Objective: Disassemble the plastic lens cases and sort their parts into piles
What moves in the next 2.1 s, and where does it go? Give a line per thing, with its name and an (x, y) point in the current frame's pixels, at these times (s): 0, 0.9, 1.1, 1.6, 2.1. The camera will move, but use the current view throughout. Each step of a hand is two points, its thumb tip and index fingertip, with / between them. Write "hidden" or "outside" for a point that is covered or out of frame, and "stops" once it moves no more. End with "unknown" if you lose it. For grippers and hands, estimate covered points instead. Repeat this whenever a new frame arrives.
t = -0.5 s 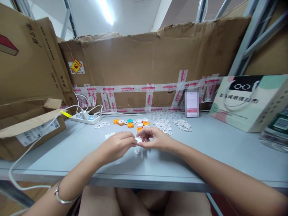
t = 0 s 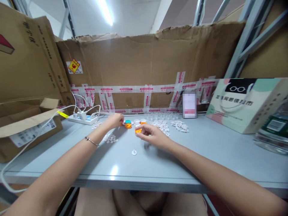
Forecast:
small white plastic disc: (134, 152) (133, 150) (135, 151) (116, 121) (100, 120)
left hand: (122, 122)/(122, 123) (134, 153)/(134, 152) (133, 151)/(135, 153) (116, 121)/(115, 122) (100, 121)/(100, 122)

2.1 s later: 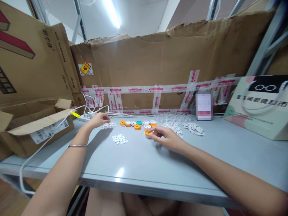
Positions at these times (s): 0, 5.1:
left hand: (110, 121)/(109, 122) (153, 164)/(163, 164)
right hand: (149, 136)/(147, 136) (152, 150)/(136, 141)

